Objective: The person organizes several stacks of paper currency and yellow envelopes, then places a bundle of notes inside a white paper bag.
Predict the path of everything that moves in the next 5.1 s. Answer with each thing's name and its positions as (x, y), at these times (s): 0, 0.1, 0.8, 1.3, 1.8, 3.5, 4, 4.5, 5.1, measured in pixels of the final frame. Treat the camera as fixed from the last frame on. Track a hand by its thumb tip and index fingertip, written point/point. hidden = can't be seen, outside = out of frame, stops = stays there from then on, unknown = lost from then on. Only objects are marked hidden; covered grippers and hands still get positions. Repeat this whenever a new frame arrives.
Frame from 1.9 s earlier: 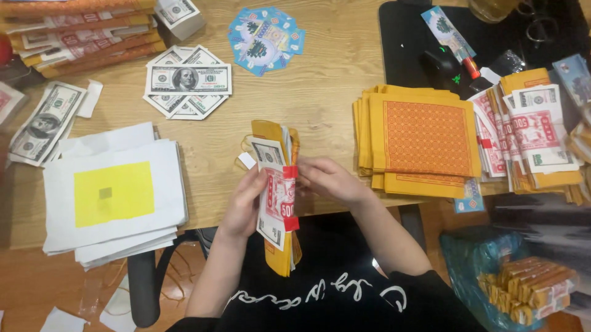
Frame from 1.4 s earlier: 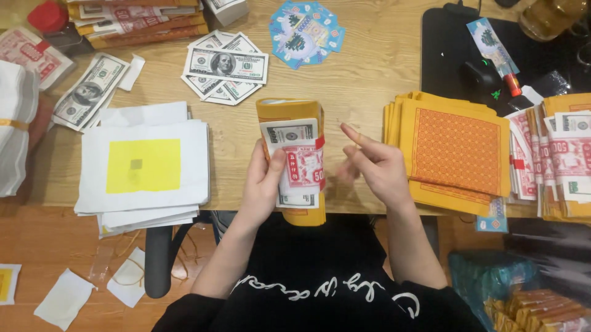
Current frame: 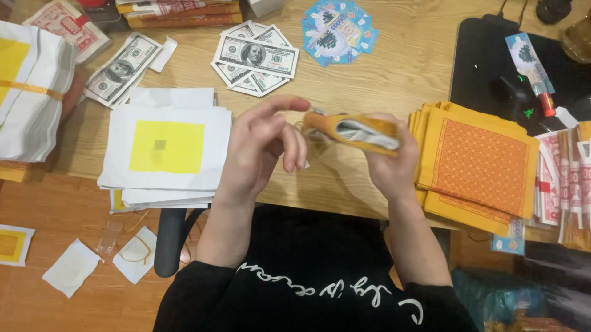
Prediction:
folded yellow paper bundle with banknotes: (356, 135) (357, 125) (345, 125) (348, 121) (285, 78) hidden hidden hidden hidden
left hand: (281, 121)/(310, 103) (283, 106)/(294, 103) (329, 111)/(332, 100) (336, 113)/(335, 109) (270, 64)/(270, 58) unknown
right hand: (359, 130)/(369, 123) (365, 125)/(382, 113) (363, 126)/(353, 121) (374, 111)/(363, 131) (315, 134)/(320, 110) (350, 201)/(346, 186) (540, 246)/(534, 241) (545, 225)/(561, 212) (583, 231)/outside

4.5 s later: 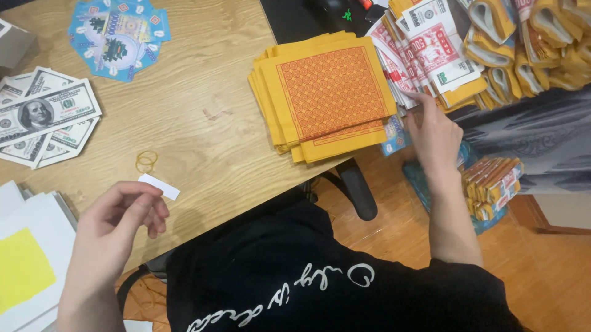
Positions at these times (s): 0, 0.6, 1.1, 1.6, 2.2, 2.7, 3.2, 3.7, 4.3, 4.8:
stack of red and white 500000 notes: hidden hidden hidden hidden hidden hidden hidden (429, 112) (437, 130) (485, 145)
folded yellow paper bundle with banknotes: (441, 48) (433, 53) (450, 41) (457, 41) (453, 37) (444, 38) (430, 47) stops
pile of yellow paper bundles with banknotes: (415, 58) (411, 61) (433, 48) (438, 47) (433, 44) (422, 50) (412, 61) stops
left hand: (151, 194)/(160, 198) (338, 110)/(343, 113) (394, 76)/(413, 55) (391, 91)/(411, 80) (428, 94)/(426, 86) (420, 121)/(430, 111) (425, 134)/(430, 124) (429, 129)/(438, 119) (416, 127)/(433, 113) (440, 152)/(449, 119)
right hand: (411, 115)/(416, 97) (439, 102)/(441, 73) (469, 81)/(473, 59) (476, 80)/(482, 52) (475, 80)/(476, 57) (468, 84)/(464, 64) (433, 95)/(447, 74) (448, 130)/(442, 121) (463, 137)/(453, 133) (527, 153)/(523, 147)

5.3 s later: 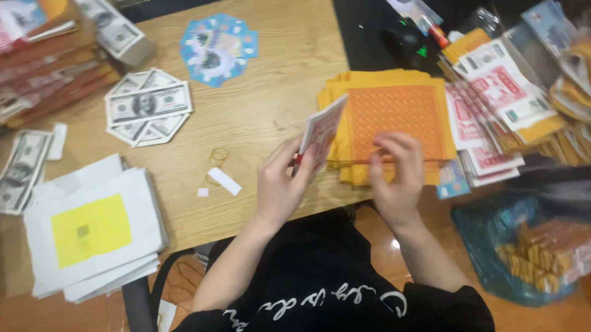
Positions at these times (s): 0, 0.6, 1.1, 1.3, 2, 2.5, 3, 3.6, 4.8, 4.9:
stack of red and white 500000 notes: (320, 136) (272, 155) (274, 147) (267, 146) (266, 131) (292, 143) (291, 148) (275, 147) (246, 141) (256, 139)
left hand: (314, 149)/(313, 137) (270, 163)/(257, 139) (268, 158)/(265, 143) (264, 161)/(251, 132) (260, 166)/(257, 143) (279, 178)/(275, 150) (276, 180)/(277, 154) (275, 179)/(268, 169) (267, 170)/(260, 168) (266, 170)/(248, 147)
right hand: (372, 154)/(379, 136) (272, 195)/(275, 133) (276, 190)/(284, 129) (266, 191)/(269, 135) (287, 159)/(282, 138) (286, 169)/(288, 161) (281, 175)/(290, 169) (286, 169)/(291, 159) (282, 162)/(286, 149) (269, 167)/(270, 161)

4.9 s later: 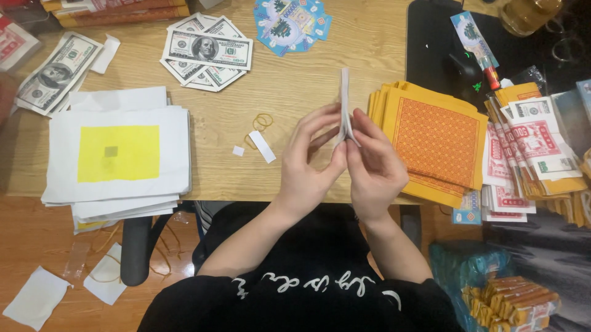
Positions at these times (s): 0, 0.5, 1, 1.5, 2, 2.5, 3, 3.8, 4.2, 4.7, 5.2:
stack of red and white 500000 notes: (345, 109) (331, 121) (325, 135) (316, 129) (330, 140) (333, 162) (325, 166) (328, 153) (296, 151) (306, 143) (302, 144)
second stack of red and white 500000 notes: hidden (360, 121) (364, 139) (381, 119) (404, 133) (350, 147) (354, 140) (443, 99) outside (554, 161) (492, 128)
left hand: (346, 141)/(341, 113) (331, 138)/(341, 127) (329, 123)/(341, 116) (316, 116)/(326, 113) (323, 138)/(327, 129) (331, 147)/(340, 127) (326, 135)/(334, 111) (321, 123)/(325, 120) (280, 128)/(282, 118) (292, 131)/(285, 113) (286, 136)/(291, 124)
right hand: (342, 140)/(350, 134) (338, 130)/(359, 112) (361, 138)/(354, 114) (386, 123)/(394, 102) (408, 148)/(416, 132) (331, 169)/(328, 162) (346, 154)/(347, 136) (423, 101)/(434, 97) outside (557, 153)/(557, 143) (486, 128)/(493, 118)

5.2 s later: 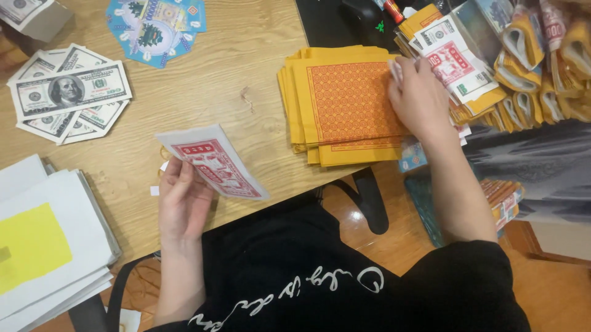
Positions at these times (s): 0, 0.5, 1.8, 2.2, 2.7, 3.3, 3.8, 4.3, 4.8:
stack of red and white 500000 notes: (212, 164) (183, 193) (199, 187) (199, 181) (221, 176) (243, 178) (236, 156) (216, 164) (226, 139)
second stack of red and white 500000 notes: (397, 74) (388, 87) stops
red lighter: (392, 10) (392, 10) (392, 10) outside (339, 21) (234, 198) (226, 165) (209, 198) (210, 152)
folded yellow paper bundle with banknotes: (452, 65) (422, 43) (373, 103) stops
left hand: (190, 164)/(191, 148) (176, 170)/(198, 147) (199, 161)/(206, 162) (196, 154)/(207, 150) (213, 147)/(246, 125) (225, 157)/(257, 131) (211, 143)/(242, 134) (195, 138)/(231, 108) (195, 134)/(234, 128)
right hand: (392, 75)/(397, 61) (413, 0)/(404, 5) (372, 29)/(373, 13) (389, 4)/outside (346, 5)/(328, 16) (246, 198)/(235, 190) (224, 184)/(224, 169) (210, 197)/(203, 194) (212, 164)/(211, 142)

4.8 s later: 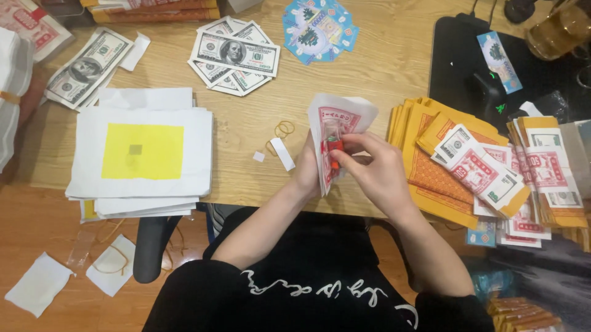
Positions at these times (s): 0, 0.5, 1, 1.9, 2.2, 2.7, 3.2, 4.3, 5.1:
stack of red and white 500000 notes: (336, 140) (339, 159) (329, 128) (318, 137) (315, 145) (319, 139) (326, 148) (334, 141) (339, 137)
red lighter: (333, 144) (331, 168) (327, 139) (326, 139) (327, 152) (319, 152) (327, 170) (334, 146) (332, 151)
left hand: (315, 125)/(345, 135) (325, 132)/(352, 134) (301, 106)/(335, 117) (307, 127)/(328, 124) (307, 132)/(333, 127) (299, 126)/(329, 118) (318, 120)/(348, 120) (326, 132)/(345, 122) (308, 117)/(347, 118)
right hand: (332, 154)/(341, 136) (345, 164)/(336, 160) (330, 150)/(335, 137) (323, 149)/(330, 141) (334, 158)/(333, 145) (322, 162)/(325, 153) (335, 171)/(330, 164) (333, 157)/(339, 146) (343, 154)/(337, 147)

